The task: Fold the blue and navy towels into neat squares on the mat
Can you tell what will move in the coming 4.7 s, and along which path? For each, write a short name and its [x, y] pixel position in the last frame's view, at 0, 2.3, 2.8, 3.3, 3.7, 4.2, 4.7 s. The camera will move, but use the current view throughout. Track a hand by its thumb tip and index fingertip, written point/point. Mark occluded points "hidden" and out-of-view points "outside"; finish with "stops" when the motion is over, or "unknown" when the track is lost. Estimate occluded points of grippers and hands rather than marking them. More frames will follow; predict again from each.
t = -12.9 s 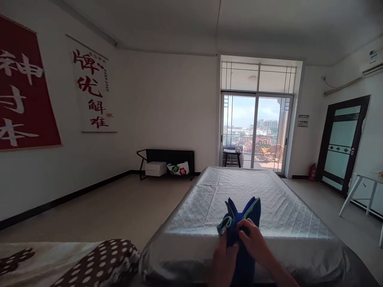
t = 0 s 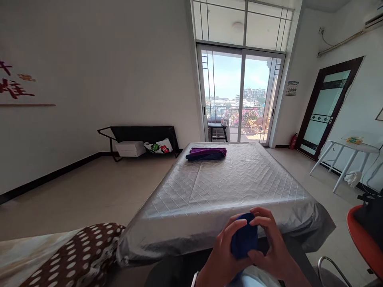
blue towel: [244, 236] hidden [221, 170] [225, 172] [228, 181] [228, 186] [224, 184]

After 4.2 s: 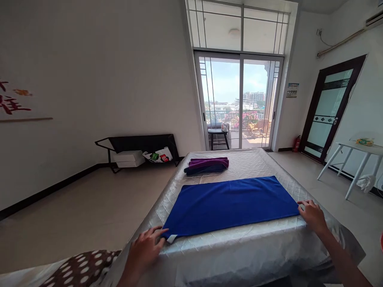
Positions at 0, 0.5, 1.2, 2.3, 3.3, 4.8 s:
left hand: [163, 235]/[169, 229] [229, 190]/[229, 183] [198, 190]/[193, 185] [190, 192]/[186, 187] [193, 192]/[190, 187] [194, 189]/[190, 184]
right hand: [297, 204]/[295, 202] [230, 188]/[229, 183] [248, 183]/[249, 178] [271, 180]/[272, 176] [262, 180]/[263, 176] [247, 192]/[248, 184]

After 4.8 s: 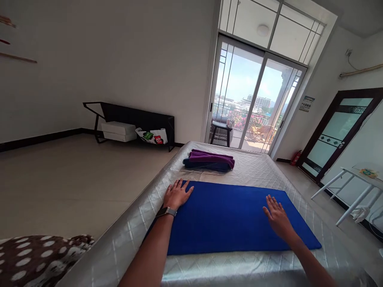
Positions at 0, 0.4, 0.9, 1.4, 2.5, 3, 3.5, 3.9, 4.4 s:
blue towel: [232, 217] [232, 217] [232, 217] [232, 217] [232, 217] [232, 217] [232, 217] [232, 217] [236, 209]
left hand: [192, 186]/[189, 179] [192, 187]/[189, 179] [191, 188]/[188, 180] [190, 188]/[188, 180] [191, 189]/[188, 181] [179, 195]/[183, 187] [205, 190]/[203, 184] [284, 194]/[278, 197] [281, 193]/[277, 193]
right hand: [256, 206]/[257, 195] [232, 194]/[234, 187] [281, 194]/[283, 190] [230, 206]/[233, 194] [303, 222]/[301, 216] [314, 230]/[311, 227] [315, 243]/[313, 243] [316, 244]/[314, 242] [317, 240]/[310, 234]

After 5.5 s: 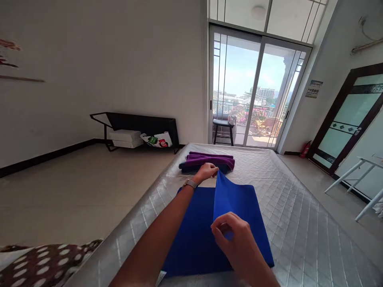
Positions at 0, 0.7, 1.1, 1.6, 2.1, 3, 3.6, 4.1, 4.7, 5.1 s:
blue towel: [224, 219] [218, 225] [218, 225] [216, 225] [215, 224] [214, 225] [214, 223] [220, 206] [308, 192] [305, 202]
left hand: [218, 168]/[215, 173] [178, 188]/[179, 189] [179, 188]/[180, 189] [175, 187]/[178, 185] [178, 185]/[179, 186] [178, 188]/[178, 186] [176, 185]/[177, 184] [187, 166]/[187, 167] [293, 131]/[290, 130] [263, 158]/[261, 158]
right hand: [213, 228]/[208, 231] [149, 268]/[138, 270] [146, 266]/[140, 273] [136, 273]/[133, 284] [134, 276]/[134, 284] [134, 278]/[135, 285] [137, 272]/[132, 283] [188, 238]/[173, 233] outside [289, 210]/[278, 206]

